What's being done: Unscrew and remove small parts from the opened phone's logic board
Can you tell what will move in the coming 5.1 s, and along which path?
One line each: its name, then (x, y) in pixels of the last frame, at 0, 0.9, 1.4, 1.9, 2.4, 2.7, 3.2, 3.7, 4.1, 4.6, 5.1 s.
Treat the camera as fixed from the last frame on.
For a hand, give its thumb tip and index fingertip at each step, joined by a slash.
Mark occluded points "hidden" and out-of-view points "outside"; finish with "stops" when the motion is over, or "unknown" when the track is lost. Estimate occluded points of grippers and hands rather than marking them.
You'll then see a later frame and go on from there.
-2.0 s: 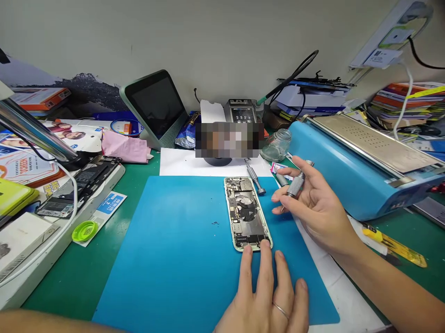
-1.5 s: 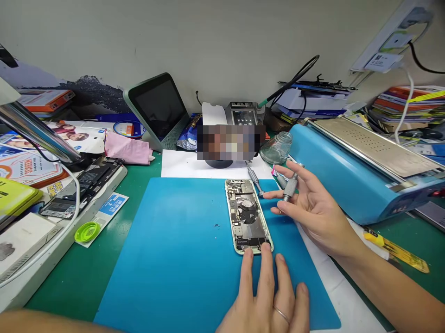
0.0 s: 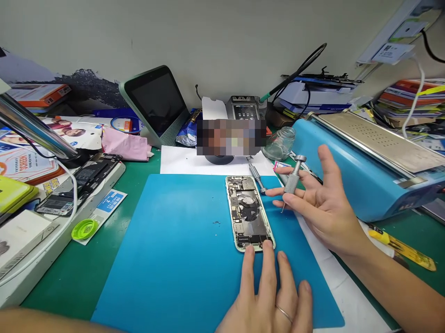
gray precision screwdriver: (292, 183) (296, 189) (296, 189) (305, 181) (303, 183) (322, 176) (310, 182) (299, 187) (297, 186) stops
left hand: (304, 302)/(304, 276) (292, 309)/(301, 279) (294, 307)/(304, 281) outside/(274, 239) (272, 260)/(268, 237) (263, 233)/(265, 228) (255, 212)/(258, 202) (259, 211)/(266, 210) (256, 209)/(266, 211) (256, 208)/(266, 215) (256, 209)/(266, 217)
right hand: (283, 193)/(316, 144) (286, 194)/(286, 176) (286, 193)/(287, 178) (289, 185)/(293, 170) (286, 187)/(299, 174) (290, 185)/(312, 166) (289, 182)/(293, 175) (281, 190)/(282, 184) (279, 188)/(281, 183) (277, 189)/(278, 184) (276, 190)/(277, 185)

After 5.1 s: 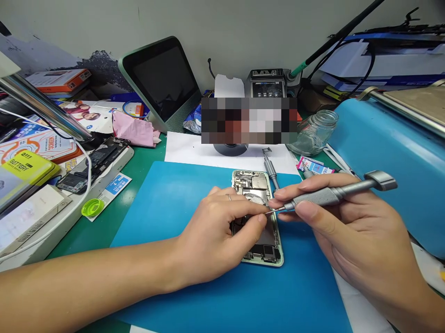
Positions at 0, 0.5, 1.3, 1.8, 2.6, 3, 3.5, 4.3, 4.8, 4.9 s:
gray precision screwdriver: (324, 197) (327, 201) (328, 223) (309, 253) (314, 240) (320, 227) (335, 205) (327, 219) (322, 220) (323, 222)
left hand: (264, 215)/(276, 228) (271, 220)/(276, 212) (277, 228)/(277, 218) (286, 240)/(285, 237) (296, 244)/(286, 243) (287, 241)/(284, 224) (258, 275)/(268, 262) (263, 313)/(281, 262) stops
right hand: (293, 196)/(295, 190) (290, 202)/(293, 195) (293, 226)/(284, 219) (293, 282)/(266, 195) (295, 241)/(327, 225) (297, 230)/(349, 190) (307, 208)/(366, 156) (304, 220)/(355, 175) (301, 221)/(335, 177) (300, 220)/(335, 177)

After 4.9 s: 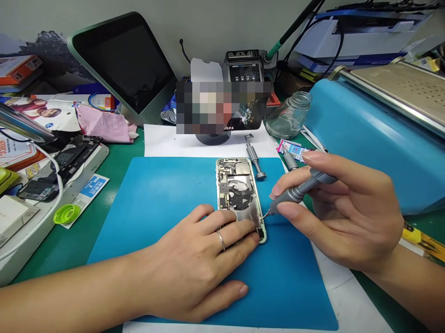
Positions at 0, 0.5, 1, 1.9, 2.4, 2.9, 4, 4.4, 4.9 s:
gray precision screwdriver: (295, 194) (286, 201) (282, 204) hidden hidden (277, 216) (289, 178) (282, 180) (295, 174)
left hand: (249, 283)/(263, 237) (254, 296)/(262, 237) (254, 297)/(262, 237) (253, 293)/(258, 235) (252, 291)/(258, 234) (252, 291)/(260, 233) (248, 280)/(262, 238) (247, 272)/(260, 237) (240, 247)/(253, 229)
right hand: (278, 197)/(300, 148) (274, 205)/(281, 166) (270, 208)/(272, 178) unknown

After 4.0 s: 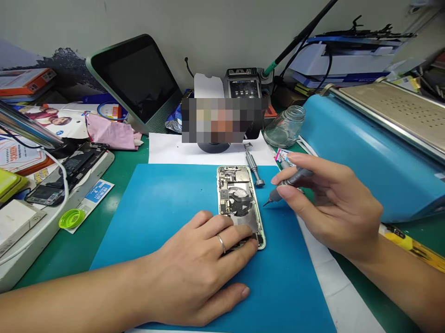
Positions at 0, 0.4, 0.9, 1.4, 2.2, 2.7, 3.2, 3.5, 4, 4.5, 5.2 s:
gray precision screwdriver: (286, 186) (279, 188) (290, 182) (262, 175) (261, 180) (260, 180) (266, 180) (263, 185) stops
left hand: (248, 286)/(261, 243) (247, 278)/(260, 243) (240, 252)/(253, 235) (237, 218)/(242, 206) (231, 213)/(241, 213) (229, 211)/(238, 214) (229, 211)/(235, 216) (231, 214)/(237, 217) (230, 216)/(238, 218) (230, 216)/(238, 217) (228, 216)/(234, 221)
right hand: (278, 189)/(291, 153) (274, 191)/(281, 160) (286, 184)/(312, 145) (269, 165)/(284, 129) (269, 169)/(281, 136) (268, 169)/(280, 137) (274, 168)/(288, 134) (272, 174)/(288, 138) (271, 174)/(288, 139) (270, 173)/(286, 138) (267, 174)/(284, 139)

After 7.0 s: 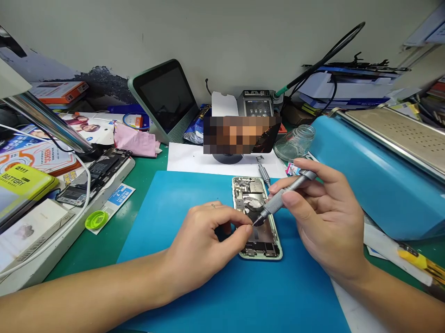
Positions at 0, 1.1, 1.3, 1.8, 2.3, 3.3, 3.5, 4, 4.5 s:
right hand: (283, 190)/(293, 164) (282, 191)/(291, 165) (287, 190)/(297, 164) (287, 189)/(299, 163) stops

